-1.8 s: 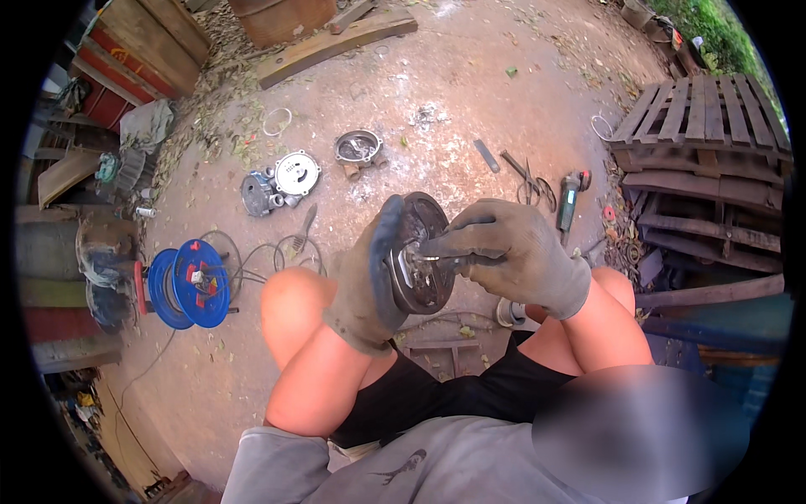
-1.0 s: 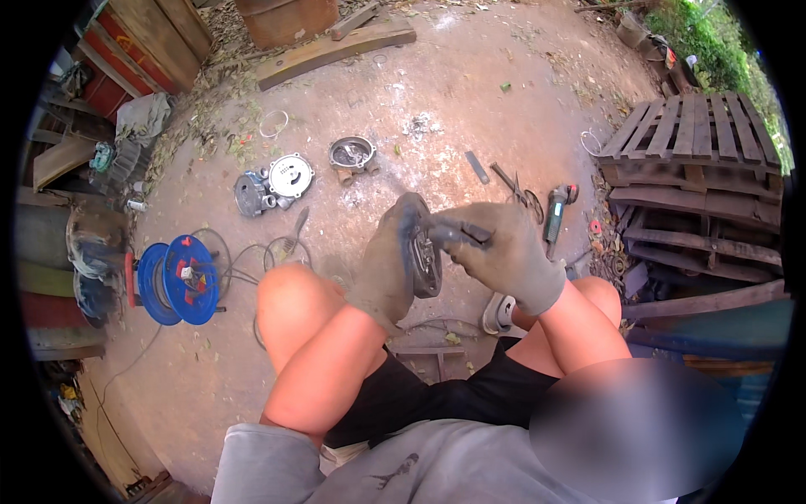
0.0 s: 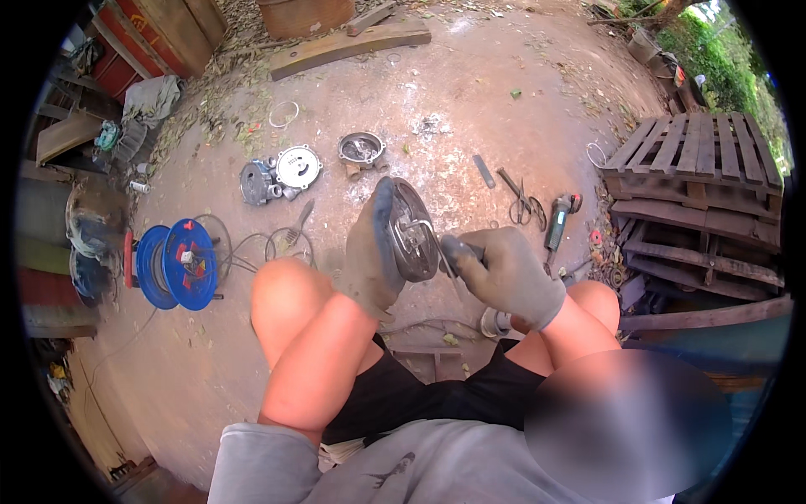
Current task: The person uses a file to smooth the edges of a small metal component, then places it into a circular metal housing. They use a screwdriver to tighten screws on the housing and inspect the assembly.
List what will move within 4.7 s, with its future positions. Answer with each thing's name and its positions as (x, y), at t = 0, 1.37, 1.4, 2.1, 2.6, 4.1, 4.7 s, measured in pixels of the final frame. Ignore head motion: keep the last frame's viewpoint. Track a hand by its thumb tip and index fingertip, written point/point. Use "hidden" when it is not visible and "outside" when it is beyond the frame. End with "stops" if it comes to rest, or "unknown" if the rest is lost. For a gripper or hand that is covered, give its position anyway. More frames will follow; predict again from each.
round dark metal housing with crossbar: (412, 232) (429, 262) (432, 264) (436, 264) (444, 269) (422, 235) (439, 257)
long L-shaped hex key: (445, 258) (453, 185) (454, 187) (450, 257) (467, 276) (461, 293) (462, 214)
left hand: (381, 187)/(410, 191) (420, 209)/(445, 210) (421, 209)/(448, 211) (436, 219)/(456, 218) (433, 220)/(460, 227) (404, 195)/(420, 198) (425, 214)/(446, 214)
right hand: (447, 255)/(455, 263) (457, 248)/(457, 206) (459, 260)/(450, 218) (467, 273)/(466, 252) (486, 289)/(481, 265) (467, 298)/(441, 266) (454, 181)/(456, 157)

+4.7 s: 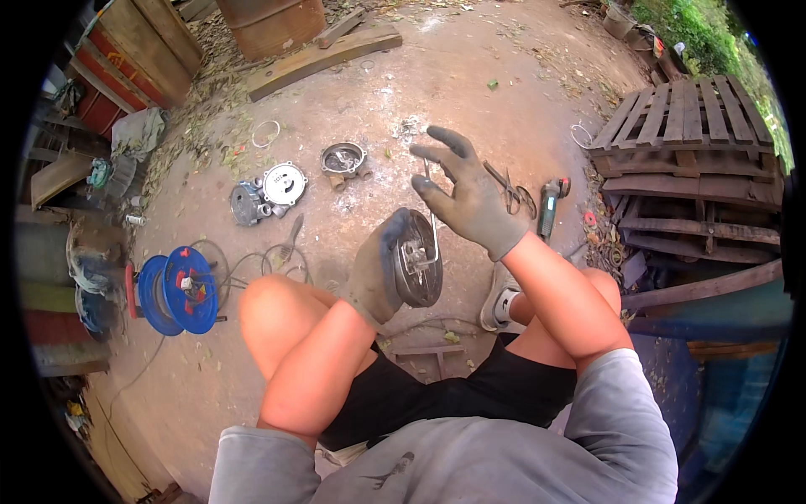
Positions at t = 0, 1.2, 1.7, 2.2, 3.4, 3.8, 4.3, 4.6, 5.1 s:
round dark metal housing with crossbar: (417, 258) (370, 233) (429, 277) (380, 229) (426, 255) (407, 256) (387, 222) (385, 238) (442, 281)
long L-shaped hex key: (432, 214) (410, 248) (445, 235) (403, 256) (459, 228) (436, 245) (414, 236) (417, 264) (483, 211)
left hand: (397, 218)/(419, 216) (338, 195)/(361, 191) (418, 234)/(438, 233) (358, 183)/(357, 182) (402, 210)/(427, 210) (379, 209)/(409, 208) (372, 198)/(369, 180) (350, 224)/(384, 212) (392, 223)/(450, 225)
right hand: (419, 183)/(420, 159) (425, 260)/(415, 243) (427, 176)/(422, 151) (411, 300)/(387, 274) (451, 192)/(440, 190) (439, 237)/(446, 235) (415, 251)/(417, 267) (419, 270)/(416, 264) (487, 222)/(460, 229)

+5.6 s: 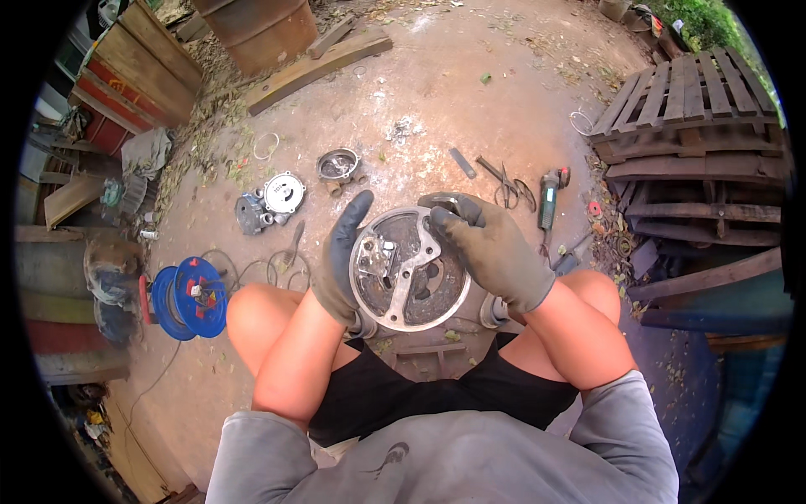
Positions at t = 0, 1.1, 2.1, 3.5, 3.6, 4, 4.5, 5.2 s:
round dark metal housing with crossbar: (409, 270) (388, 245) (387, 257) (368, 242) (371, 240) (370, 250) (381, 256) (372, 263)
long L-shaped hex key: (447, 204) (412, 208) (414, 227) (397, 207) (400, 206) (402, 218) (413, 218) (409, 233)
left hand: (360, 198)/(419, 211) (376, 268)/(383, 240) (376, 267)/(385, 245) (360, 264)/(352, 238) (362, 260)/(356, 235) (353, 266)/(361, 245) (364, 272)/(371, 242) (361, 280)/(367, 256)
right hand: (438, 216)/(428, 207) (424, 220)/(421, 203) (435, 240)/(422, 224) (402, 205)/(410, 242) (413, 195)/(408, 238) (411, 232)/(413, 219) (419, 237)/(413, 222) (416, 252)/(412, 234)

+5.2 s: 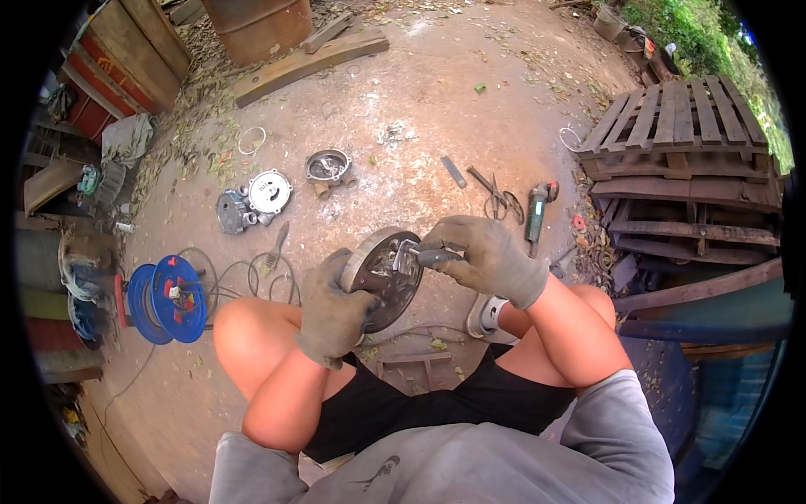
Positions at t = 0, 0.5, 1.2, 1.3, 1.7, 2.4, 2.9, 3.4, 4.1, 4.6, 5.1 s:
round dark metal housing with crossbar: (383, 277) (380, 272) (381, 245) (380, 249) (364, 255) (369, 264) (371, 270) (372, 279) (365, 258) (336, 248) (340, 255)
long L-shaped hex key: (424, 247) (408, 236) (412, 215) (411, 218) (424, 225) (407, 236) (405, 243) (416, 258) (409, 229) (470, 208) (454, 263)
left hand: (372, 295)/(377, 270) (367, 292)/(376, 274) (362, 261)/(360, 243) (366, 262)/(366, 245) (338, 264)/(345, 239) (356, 285)/(360, 252) (355, 288)/(361, 262) (364, 293)/(360, 284) (338, 264)/(346, 244) (316, 254)/(324, 245) (327, 270)/(331, 257)
right hand: (431, 267)/(427, 248) (413, 242)/(437, 251) (425, 214)/(402, 245) (422, 219)/(402, 242) (432, 240)/(427, 229) (421, 258)/(415, 238) (420, 261)/(413, 245) (424, 258)/(430, 278) (413, 235)/(411, 250) (465, 210)/(466, 208) (430, 215)/(441, 216)

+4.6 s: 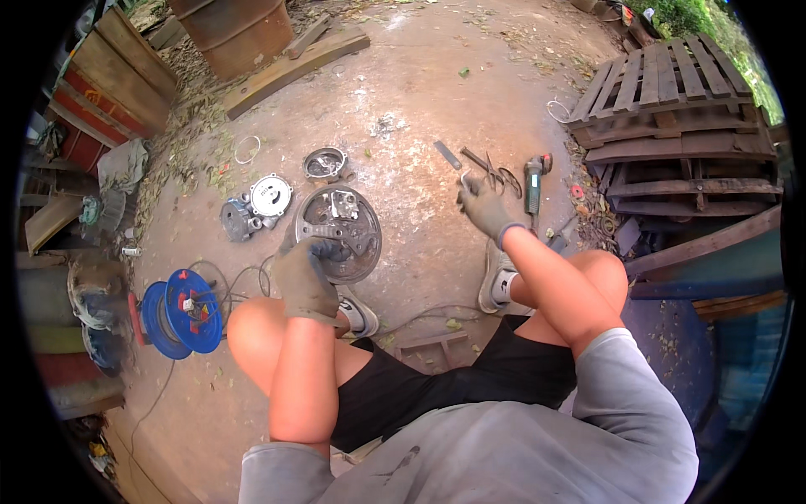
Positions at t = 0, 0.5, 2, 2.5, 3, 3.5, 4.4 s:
round dark metal housing with crossbar: (339, 234) (343, 240) (434, 241) (424, 200) (427, 245) (402, 239) (451, 213)
long L-shaped hex key: (463, 185) (457, 243) stops
left hand: (321, 242)/(327, 233) (333, 256)/(335, 244) (324, 194)/(288, 170) (338, 184)/(312, 173) (375, 198)/(404, 222) (351, 216)/(393, 209) (328, 191)/(320, 182)
right hand: (459, 187)/(460, 186) (426, 198)/(437, 198) (435, 250)/(438, 233) (433, 198)/(438, 198) (459, 233)/(436, 239) (448, 230)/(407, 250) (450, 217)/(457, 221)

